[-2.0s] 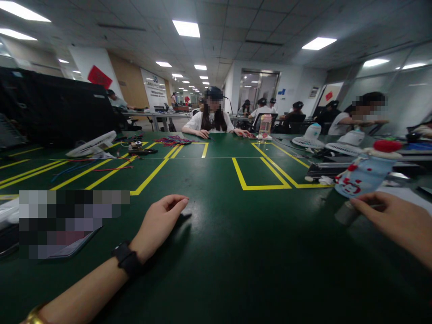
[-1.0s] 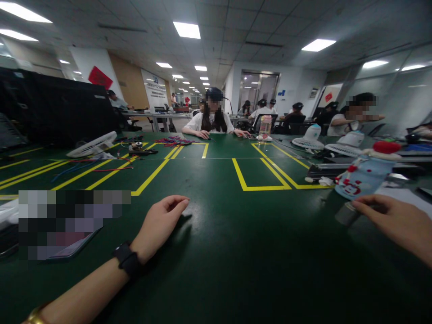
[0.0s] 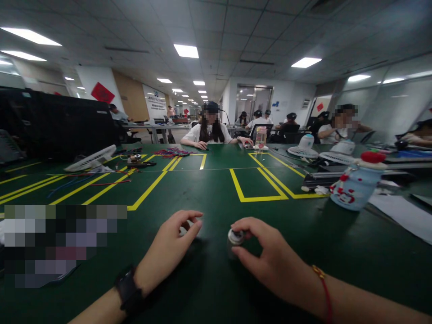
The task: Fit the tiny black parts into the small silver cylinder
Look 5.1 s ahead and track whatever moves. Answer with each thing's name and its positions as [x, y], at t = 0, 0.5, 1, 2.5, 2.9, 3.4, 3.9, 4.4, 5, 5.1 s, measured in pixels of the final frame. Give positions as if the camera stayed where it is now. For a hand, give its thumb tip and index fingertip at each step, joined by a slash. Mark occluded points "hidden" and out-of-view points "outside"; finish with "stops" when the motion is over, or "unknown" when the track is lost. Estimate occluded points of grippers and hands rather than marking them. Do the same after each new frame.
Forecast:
small silver cylinder: [235, 243] [234, 245] [269, 223] [350, 226] [350, 226] [350, 226] [349, 226] [230, 251] [237, 247] [237, 246]
tiny black ring part: [237, 233] [225, 225] [217, 252] hidden hidden hidden hidden hidden [223, 237] [225, 251]
left hand: [202, 221]/[204, 215] [224, 228]/[228, 231] [197, 221]/[200, 217] [184, 211]/[184, 213] [184, 210]/[184, 213] [185, 210]/[184, 213] [185, 211]/[185, 213] [192, 215]/[192, 216] [221, 236]/[225, 240] [225, 249]/[227, 252]
right hand: [243, 249]/[237, 232] [235, 259]/[232, 230] [267, 234]/[266, 210] [358, 215]/[362, 218] [361, 215]/[366, 216] [359, 218]/[360, 215] [355, 221]/[356, 214] [235, 262]/[224, 236] [240, 263]/[231, 234] [240, 266]/[231, 230]

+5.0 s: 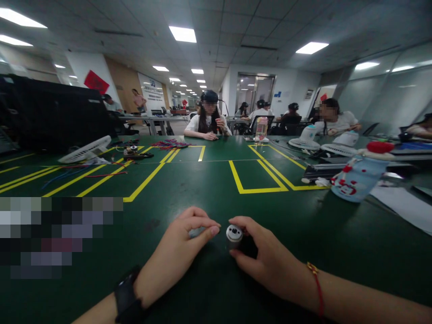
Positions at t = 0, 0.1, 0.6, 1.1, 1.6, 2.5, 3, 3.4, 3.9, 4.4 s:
small silver cylinder: [234, 238] [234, 238] [310, 211] [363, 218] [363, 218] [363, 218] [362, 219] [245, 227] [229, 236] [228, 238]
tiny black ring part: [220, 228] [222, 241] [219, 245] [219, 245] hidden hidden hidden hidden hidden [220, 243]
left hand: [218, 228]/[222, 231] [222, 240]/[224, 243] [178, 198]/[181, 202] [182, 200]/[183, 206] [181, 203]/[182, 208] [184, 203]/[183, 208] [184, 203]/[184, 209] [187, 204]/[186, 211] [233, 230]/[239, 234] [216, 246]/[220, 244]
right hand: [237, 253]/[228, 225] [237, 256]/[228, 222] [304, 217]/[305, 199] [296, 222]/[294, 195] [280, 214]/[278, 213] [366, 206]/[368, 209] [367, 208]/[367, 205] [254, 233]/[246, 211] [226, 251]/[231, 220] [227, 256]/[226, 216]

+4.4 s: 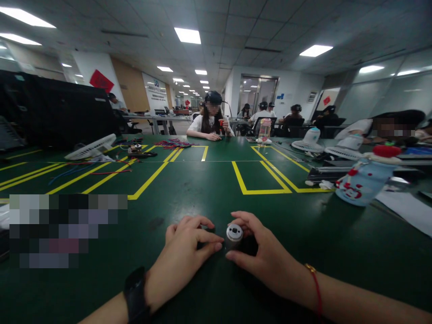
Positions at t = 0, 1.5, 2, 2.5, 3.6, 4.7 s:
small silver cylinder: [234, 238] hidden [354, 222] [354, 222] [238, 236] [337, 219]
tiny black ring part: [223, 243] hidden hidden hidden [222, 226] [220, 245]
left hand: [220, 245]/[224, 244] [183, 200]/[186, 206] [183, 200]/[186, 206] [183, 200]/[186, 206] [221, 228]/[224, 227] [187, 202]/[188, 200]
right hand: [232, 257]/[231, 217] [325, 198]/[327, 194] [362, 210]/[368, 212] [358, 213]/[359, 204] [237, 248]/[231, 222] [234, 250]/[230, 234]

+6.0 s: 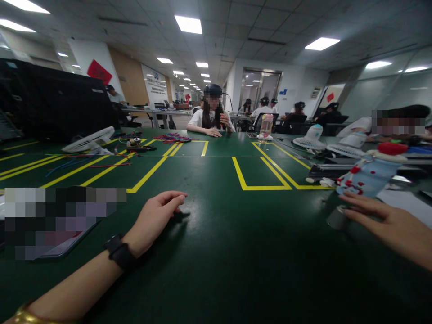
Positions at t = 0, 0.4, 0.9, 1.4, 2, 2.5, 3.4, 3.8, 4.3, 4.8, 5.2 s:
small silver cylinder: [338, 217] [289, 215] [229, 232] [235, 234] [341, 218] [341, 218] [341, 218] [341, 218] [292, 215] [228, 234] [238, 234]
tiny black ring part: hidden hidden [228, 223] [224, 238] [222, 238] hidden hidden hidden hidden hidden [221, 233]
left hand: [187, 196]/[188, 196] [190, 197]/[191, 198] [222, 219]/[227, 218] [222, 240]/[225, 237] [183, 195]/[186, 196] [183, 196]/[186, 198] [184, 196]/[187, 197] [184, 197]/[187, 197] [187, 199]/[190, 200] [226, 223]/[232, 222] [219, 233]/[223, 235]
right hand: [346, 210]/[345, 197] [293, 220]/[286, 196] [229, 250]/[230, 214] [237, 252]/[229, 218] [331, 222]/[344, 198] [232, 239]/[231, 237] [351, 208]/[355, 209] [350, 209]/[349, 207] [299, 219]/[291, 197] [229, 253]/[230, 209] [239, 252]/[233, 222]

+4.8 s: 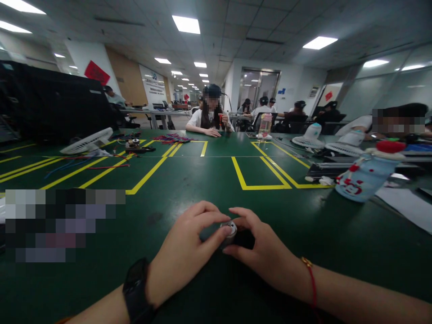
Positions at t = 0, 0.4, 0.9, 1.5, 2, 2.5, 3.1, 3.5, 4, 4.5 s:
small silver cylinder: [228, 234] [238, 234] [327, 207] [348, 219] [348, 219] [348, 219] [348, 219] [347, 219] [225, 231] [234, 231]
tiny black ring part: hidden [221, 233] [219, 242] [219, 242] hidden hidden hidden hidden hidden [221, 214]
left hand: [226, 224]/[232, 222] [219, 233]/[223, 235] [190, 197]/[194, 202] [189, 199]/[192, 206] [189, 198]/[191, 206] [189, 199]/[191, 206] [189, 199]/[191, 207] [190, 199]/[192, 207] [195, 202]/[196, 208] [220, 217]/[224, 216]
right hand: [229, 253]/[230, 210] [240, 252]/[233, 222] [316, 213]/[322, 195] [232, 251]/[226, 231] [349, 198]/[349, 195] [355, 206]/[356, 208] [353, 208]/[360, 207] [354, 216]/[353, 205] [227, 240]/[221, 212] [234, 245]/[230, 221]

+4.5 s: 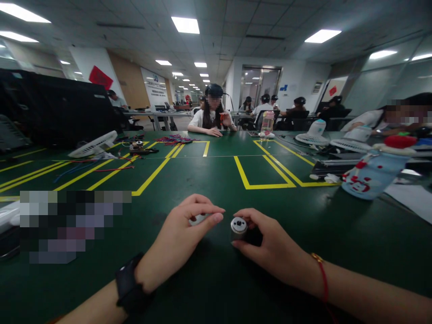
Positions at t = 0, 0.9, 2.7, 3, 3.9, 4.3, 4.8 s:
small silver cylinder: [238, 230] [373, 219] [369, 220] [339, 221] [238, 226] [242, 228] [355, 213]
tiny black ring part: [224, 213] [222, 239] hidden hidden [233, 210] [224, 235] [224, 235]
left hand: [224, 217]/[227, 216] [194, 198]/[195, 200] [199, 201]/[200, 207] [198, 202]/[199, 206] [231, 212]/[235, 213] [224, 236]/[228, 225] [196, 200]/[197, 200]
right hand: [238, 245]/[234, 221] [359, 220]/[372, 200] unknown

